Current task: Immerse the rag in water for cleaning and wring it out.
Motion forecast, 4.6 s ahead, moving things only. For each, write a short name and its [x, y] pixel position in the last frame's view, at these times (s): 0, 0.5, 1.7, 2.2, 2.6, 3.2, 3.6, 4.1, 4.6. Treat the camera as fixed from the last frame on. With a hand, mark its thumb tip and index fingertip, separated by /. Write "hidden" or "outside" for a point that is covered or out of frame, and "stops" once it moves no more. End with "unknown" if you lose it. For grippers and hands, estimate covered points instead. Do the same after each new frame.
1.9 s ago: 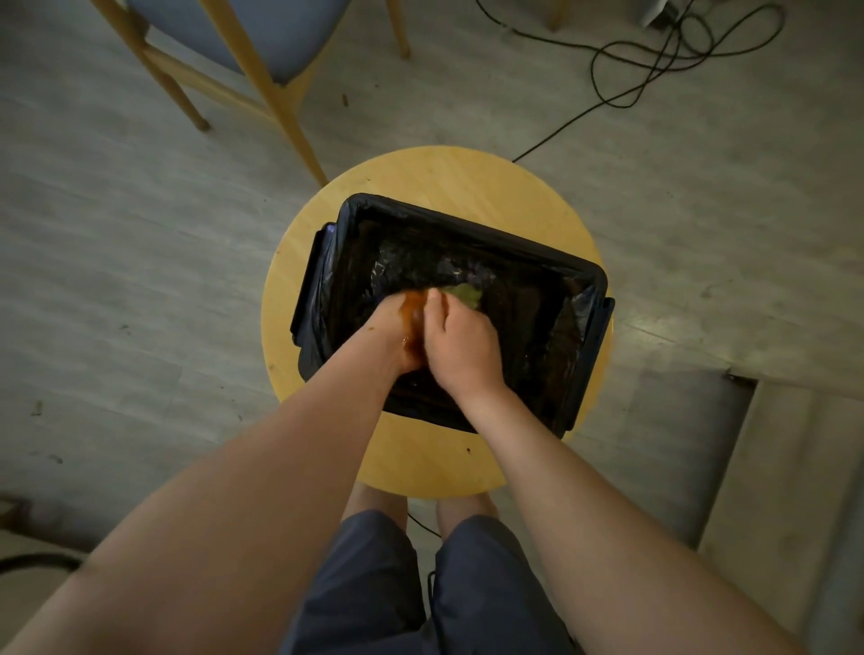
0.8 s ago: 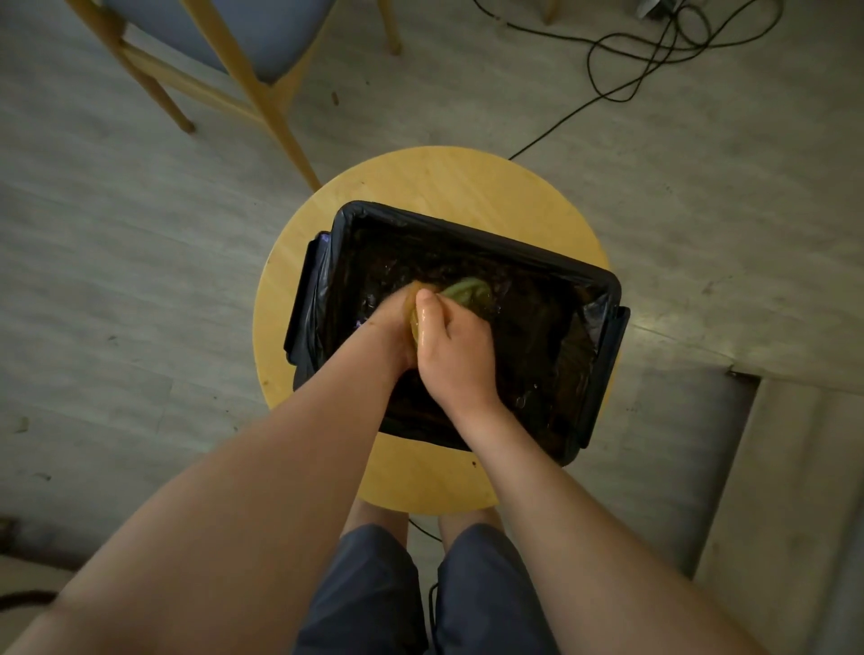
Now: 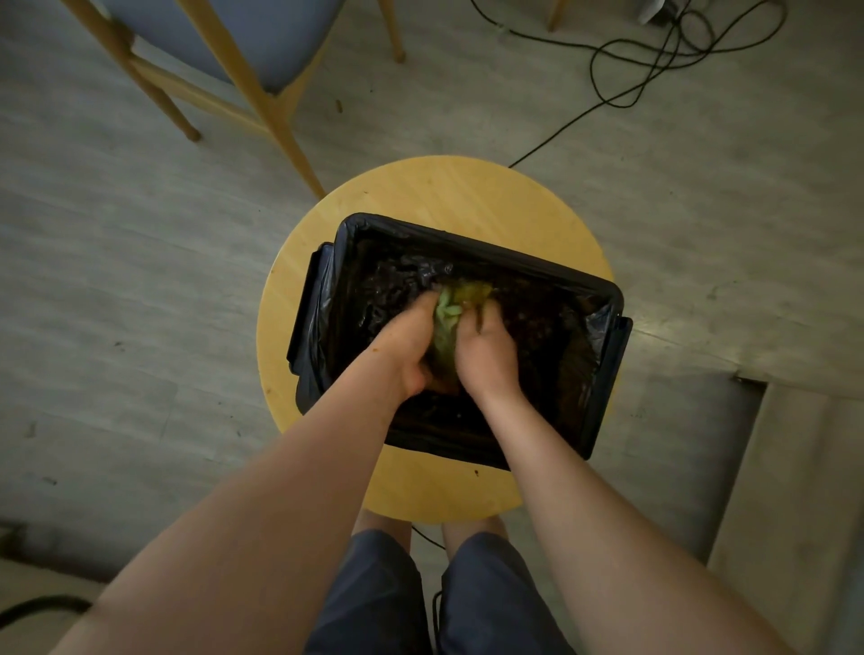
green rag: [450, 324] [447, 306] [447, 316] [446, 338] [448, 349] [438, 340] [448, 332] [439, 307] [433, 306]
left hand: [446, 290]/[465, 311] [452, 313]/[469, 316] [436, 317]/[448, 323] [426, 324]/[439, 308] [419, 297]/[441, 319] [445, 308]/[452, 321] [423, 325]/[420, 311] [437, 288]/[468, 311] [434, 324]/[453, 310]
right hand: [470, 303]/[463, 302] [449, 296]/[433, 328] [419, 330]/[440, 368] [478, 315]/[483, 306] [468, 327]/[456, 339] [446, 318]/[448, 315] [510, 329]/[521, 329] [443, 310]/[437, 322] [452, 293]/[451, 316]

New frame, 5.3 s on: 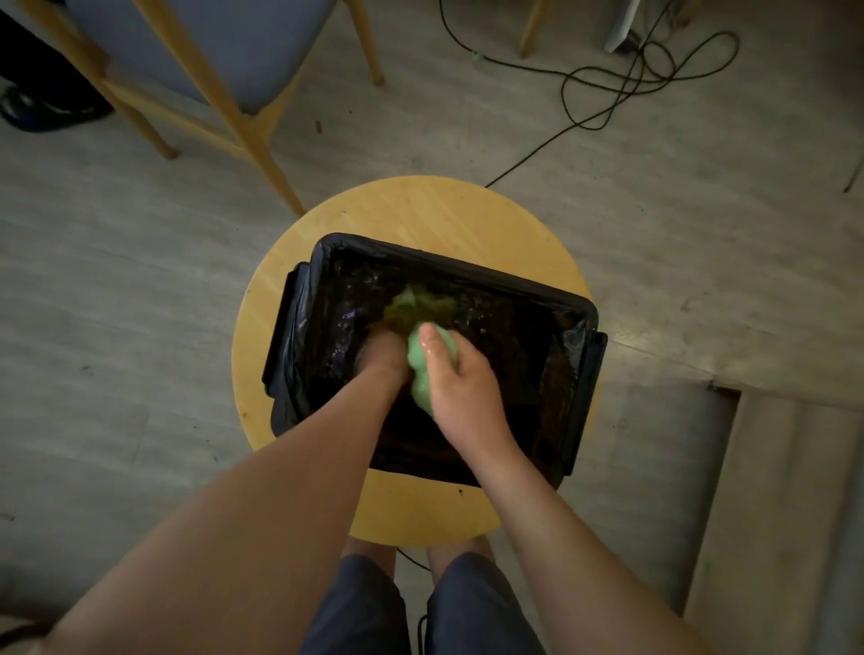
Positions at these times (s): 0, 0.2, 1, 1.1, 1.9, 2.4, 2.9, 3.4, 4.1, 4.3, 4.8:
green rag: [424, 346] [410, 337] [428, 344] [421, 342] [422, 349] [429, 347] [403, 338] [411, 352] [414, 337] [420, 325] [434, 353]
left hand: [405, 338]/[411, 357] [412, 341]/[408, 346] [429, 319]/[448, 341] [427, 325]/[435, 344] [380, 316]/[365, 316] [392, 319]/[393, 335] [414, 323]/[428, 348] [409, 334]/[432, 327] [411, 320]/[427, 339] [421, 335]/[440, 336] [411, 323]/[391, 308]
right hand: [430, 328]/[412, 354] [401, 342]/[396, 357] [434, 331]/[419, 344] [424, 327]/[406, 343] [461, 322]/[492, 327] [497, 340]/[502, 327] [403, 331]/[396, 361] [432, 322]/[429, 343] [397, 336]/[395, 381] [409, 327]/[400, 370] [471, 344]/[478, 345]

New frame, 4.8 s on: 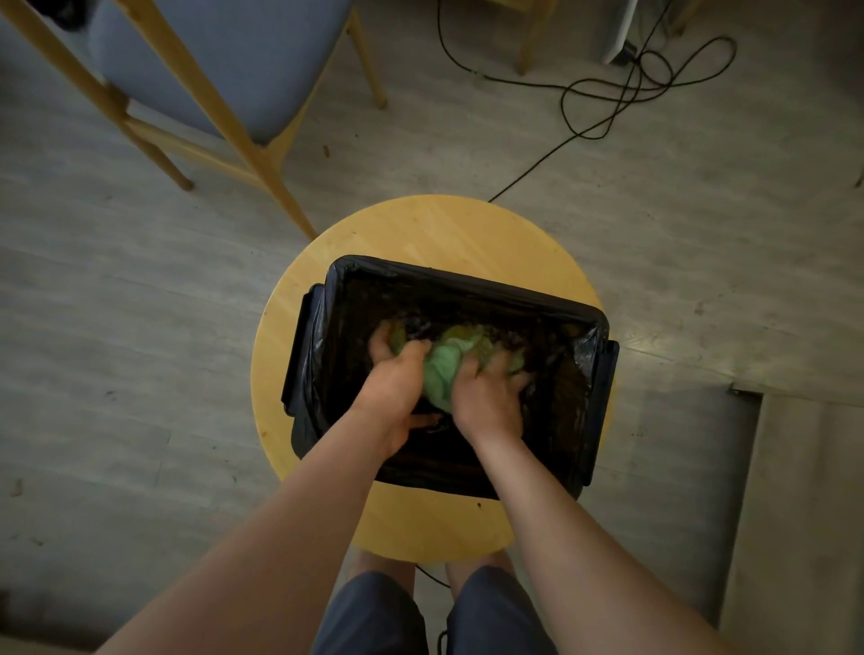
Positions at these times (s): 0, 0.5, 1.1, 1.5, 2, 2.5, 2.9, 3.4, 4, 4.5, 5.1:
green rag: [447, 366] [446, 350] [432, 375] [446, 356] [440, 370] [445, 382] [446, 379] [444, 376] [460, 382] [427, 385] [463, 400]
left hand: [424, 338]/[404, 324] [422, 356]/[438, 360] [432, 336]/[436, 343] [418, 361]/[433, 366] [419, 349]/[385, 321] [428, 347]/[456, 365] [441, 331]/[462, 351] [442, 356]/[462, 366] [446, 327]/[432, 364] [455, 347]/[469, 374] [454, 318]/[438, 374]
right hand: [483, 356]/[491, 356] [418, 361]/[420, 398] [449, 347]/[442, 362] [425, 350]/[415, 383] [484, 339]/[489, 344] [478, 337]/[466, 353] [479, 335]/[455, 363] [465, 323]/[464, 317] [450, 341]/[436, 350] [434, 320]/[425, 319] [436, 356]/[424, 365]

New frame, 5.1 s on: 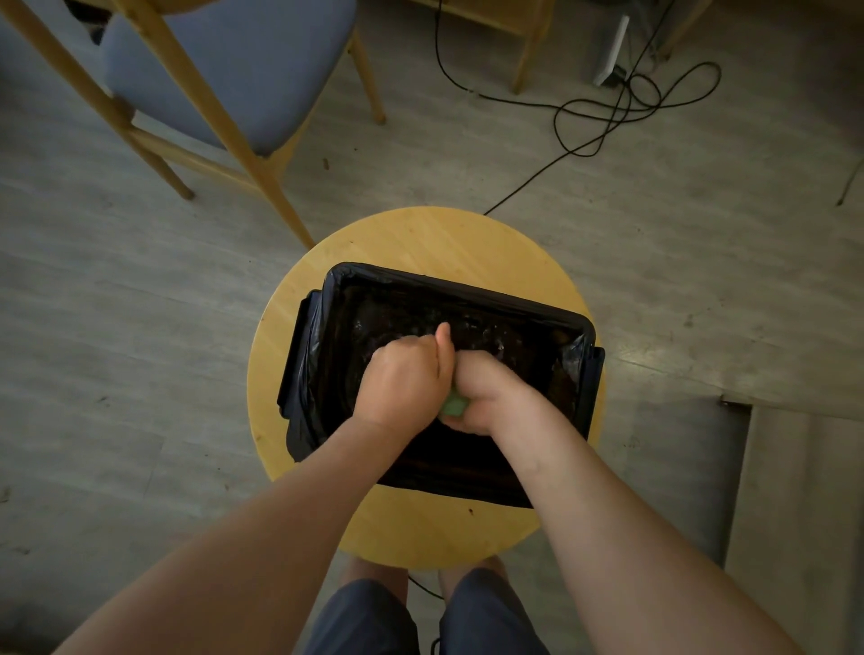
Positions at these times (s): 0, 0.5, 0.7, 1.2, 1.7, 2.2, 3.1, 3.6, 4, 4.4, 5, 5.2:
green rag: [454, 404] [419, 377] [425, 378] [444, 382] [442, 382] [414, 416] [412, 401] [412, 393] [412, 401] [429, 377] [445, 368] [442, 374]
left hand: [446, 324]/[430, 377] [421, 350]/[443, 374] [444, 339]/[449, 381] [434, 401]/[428, 386] [428, 396]/[432, 370] [444, 419]/[458, 424] [404, 363]/[404, 355] [418, 385]/[428, 397] [430, 413]/[466, 399] [419, 389]/[402, 395] [425, 341]/[419, 339] [403, 354]/[399, 354]
right hand: [429, 361]/[416, 369] [434, 415]/[415, 327] [446, 387]/[426, 315] [448, 376]/[460, 383] [444, 396]/[451, 407] [436, 352]/[437, 365] [424, 400]/[435, 398] [456, 346]/[449, 351] [440, 315]/[432, 334] [448, 373]/[453, 376] [422, 422]/[451, 401] [417, 429]/[456, 403]

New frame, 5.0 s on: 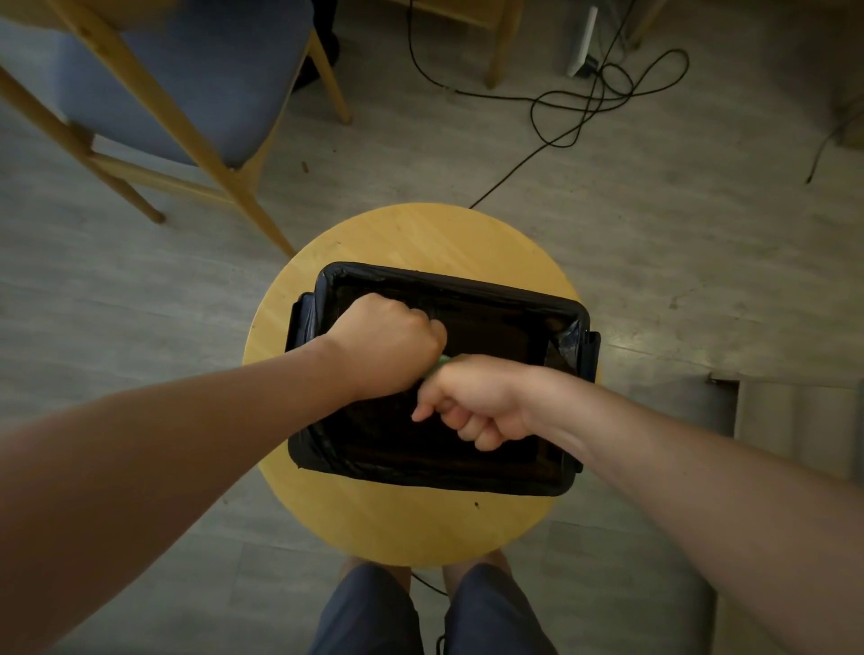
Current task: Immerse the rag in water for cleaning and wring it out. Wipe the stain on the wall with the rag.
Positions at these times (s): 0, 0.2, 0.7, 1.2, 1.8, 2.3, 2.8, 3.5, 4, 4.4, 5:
green rag: [444, 362] [442, 369] [413, 381] [697, 431] outside outside outside outside outside outside outside
left hand: [422, 337]/[416, 335] [401, 352]/[397, 351] [400, 401]/[398, 354] [744, 428]/[704, 412] outside outside outside outside outside outside outside
right hand: [425, 418]/[453, 395] [420, 425]/[458, 396] [458, 355]/[436, 373] [751, 422]/[689, 418] outside outside outside outside outside outside outside

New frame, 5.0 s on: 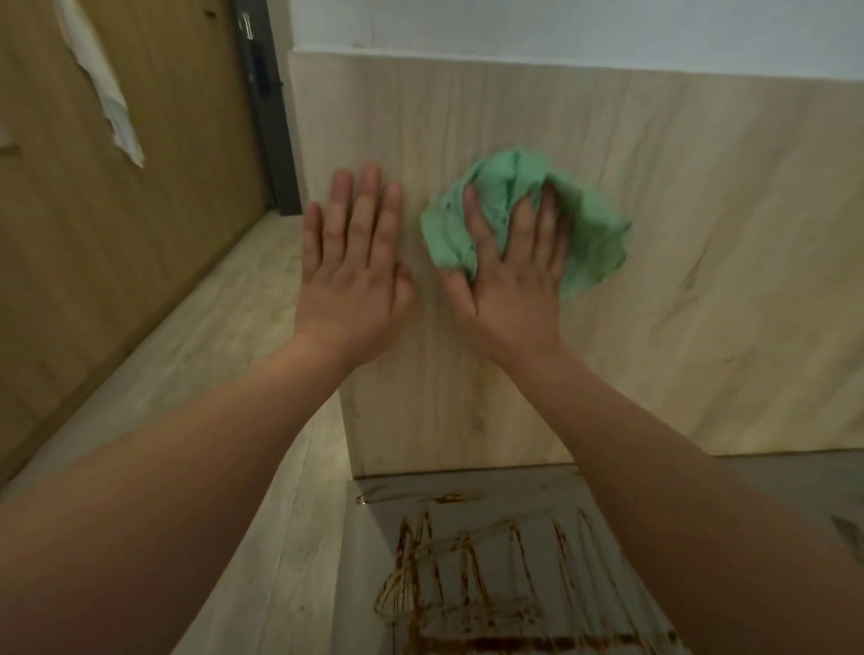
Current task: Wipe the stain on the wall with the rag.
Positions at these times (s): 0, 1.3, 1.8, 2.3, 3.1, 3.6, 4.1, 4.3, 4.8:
green rag: [524, 220] [484, 376] [417, 446] [392, 458] [465, 328] [448, 380] [444, 341] [451, 203] [709, 229]
left hand: [401, 262]/[382, 182] [394, 353]/[429, 284] [367, 379]/[399, 320] [365, 378]/[400, 324] [358, 361]/[378, 300] [335, 346]/[357, 268] [346, 346]/[365, 283] [376, 279]/[363, 230] [502, 243]/[508, 167]
right hand: [448, 262]/[475, 195] [471, 406]/[451, 370] [431, 438]/[433, 428] [421, 439]/[422, 437] [480, 309]/[476, 298] [421, 426]/[386, 402] [420, 381]/[406, 342] [396, 267]/[389, 204] [644, 211]/[739, 183]

